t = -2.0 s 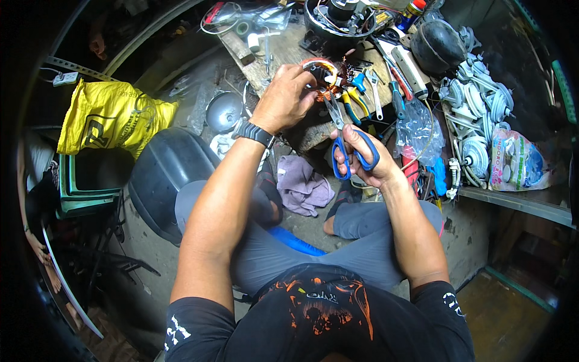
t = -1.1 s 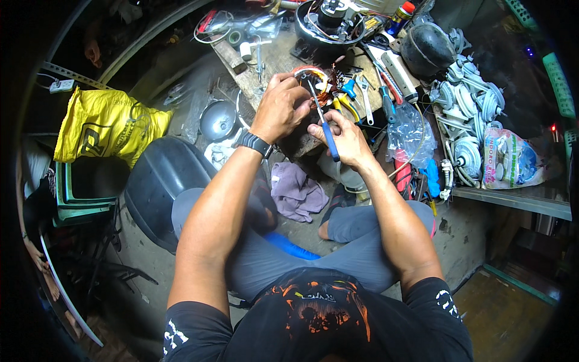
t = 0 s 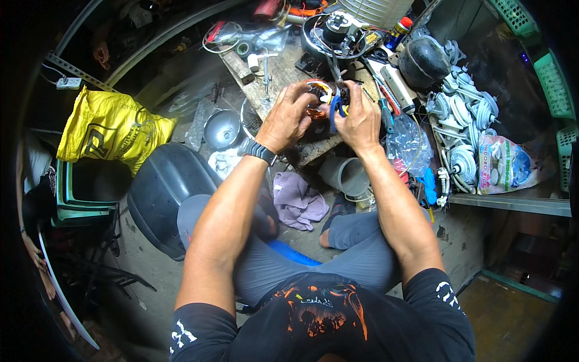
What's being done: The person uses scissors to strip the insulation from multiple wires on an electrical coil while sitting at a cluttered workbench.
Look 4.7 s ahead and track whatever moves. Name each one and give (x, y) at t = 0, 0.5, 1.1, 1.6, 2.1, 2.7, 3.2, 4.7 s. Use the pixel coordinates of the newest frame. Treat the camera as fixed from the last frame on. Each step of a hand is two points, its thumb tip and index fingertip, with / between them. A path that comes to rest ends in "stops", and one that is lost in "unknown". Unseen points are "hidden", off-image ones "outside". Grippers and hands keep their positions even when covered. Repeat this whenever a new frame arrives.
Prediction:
blue-handled scissors: (337, 96) (344, 89) (334, 157) (334, 159) (328, 149) (333, 138) (355, 130) (344, 92)
left hand: (309, 113)/(310, 103) (300, 109)/(301, 100) (304, 111)/(308, 92) (307, 119)/(301, 102) (310, 117)/(298, 106) (314, 119)/(310, 109) (320, 115)/(319, 107) (309, 117)/(310, 112)
right hand: (326, 106)/(347, 82) (340, 100)/(351, 78) (327, 162)/(326, 160) (324, 163)/(324, 159) (317, 157)/(325, 142) (319, 144)/(324, 146) (332, 137)/(346, 122) (330, 108)/(349, 85)

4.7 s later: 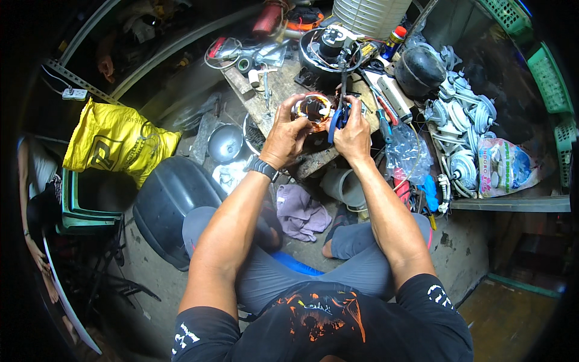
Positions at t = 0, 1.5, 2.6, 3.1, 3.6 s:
blue-handled scissors: (342, 105) (334, 170) (336, 162) (326, 147) (328, 144)
left hand: (309, 131)/(310, 125) (305, 126)/(310, 111) (309, 125)/(307, 119) (308, 127)/(307, 120) (314, 124)/(312, 119)
right hand: (329, 121)/(347, 98) (332, 175)/(326, 172) (340, 156)/(327, 162) (316, 157)/(326, 145) (316, 151)/(324, 145)

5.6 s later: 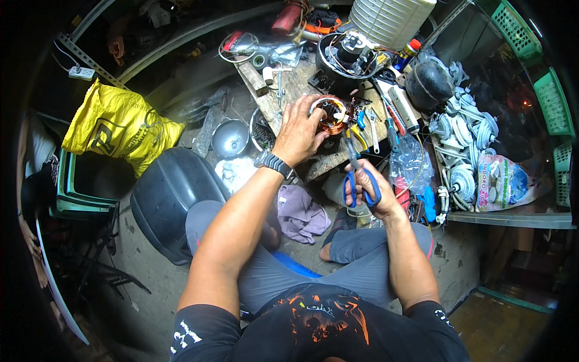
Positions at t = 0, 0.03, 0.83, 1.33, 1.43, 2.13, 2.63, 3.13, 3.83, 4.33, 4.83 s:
blue-handled scissors: (355, 166) (352, 166) (344, 168) (343, 168) (344, 167) (341, 163) (342, 166) (338, 151) (361, 132) (354, 111) (357, 111)
left hand: (323, 131)/(323, 115) (324, 130)/(323, 115) (324, 135)/(327, 129) (322, 135)/(322, 127) (321, 134)/(322, 126) (321, 133)/(322, 125) (321, 131)/(322, 124) (324, 133)/(323, 121) (326, 129)/(327, 122) (319, 130)/(319, 120) (317, 123)/(308, 98)
right hand: (358, 165)/(348, 165) (355, 166)/(345, 168) (350, 164)/(336, 170) (345, 167)/(334, 171) (346, 166)/(335, 170) (337, 164)/(333, 165) (338, 168)/(334, 170) (326, 157)/(333, 151) (338, 139)/(368, 123) (340, 121)/(362, 103) (342, 121)/(362, 104)

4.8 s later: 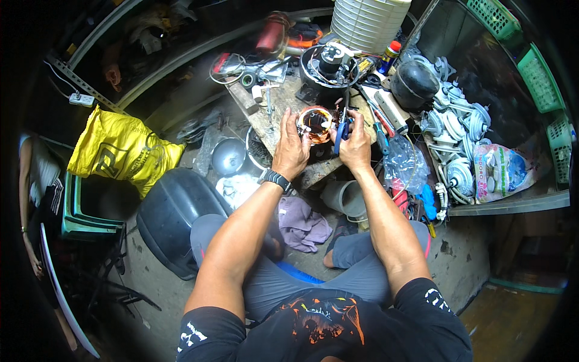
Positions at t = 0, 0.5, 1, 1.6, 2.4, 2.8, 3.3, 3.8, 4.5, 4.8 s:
blue-handled scissors: (344, 119) (347, 164) (331, 171) (330, 169) (327, 168) (328, 163) (325, 157) (339, 124) stops
left hand: (306, 135)/(295, 111) (306, 137)/(305, 111) (313, 139)/(291, 100) (311, 137)/(299, 111) (309, 137)/(295, 112) (313, 137)/(311, 120) (315, 135)/(310, 129) (306, 132)/(302, 126) (307, 127)/(288, 107) (299, 122)/(288, 121)
right hand: (330, 131)/(348, 112) (336, 169)/(339, 162) (337, 170)/(326, 174) (335, 167)/(325, 172) (321, 171)/(322, 168) (319, 172)/(327, 159) (315, 165)/(322, 159) (315, 138)/(347, 115) (331, 127)/(346, 112) (335, 125)/(347, 112)

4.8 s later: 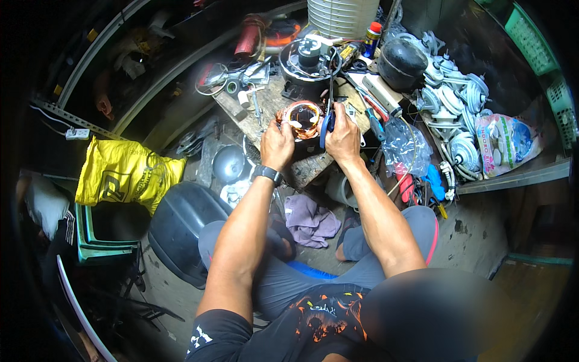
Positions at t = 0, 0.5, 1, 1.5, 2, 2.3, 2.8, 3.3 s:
blue-handled scissors: (328, 113) (334, 165) (325, 164) (327, 163) (330, 161) (327, 164) (321, 166) (319, 150)
left hand: (288, 121)/(278, 121) (279, 116)/(265, 106) (298, 137)/(295, 124) (302, 132)/(301, 126) (302, 130)/(300, 126) (301, 128)/(300, 124) (298, 127)/(298, 123) (303, 135)/(299, 126)
right hand: (324, 119)/(334, 103) (323, 170)/(326, 163) (329, 161)/(317, 170) (325, 153)/(320, 169) (325, 150)/(323, 169) (319, 160)/(320, 170) (311, 171)/(319, 160) (308, 158)/(314, 156)

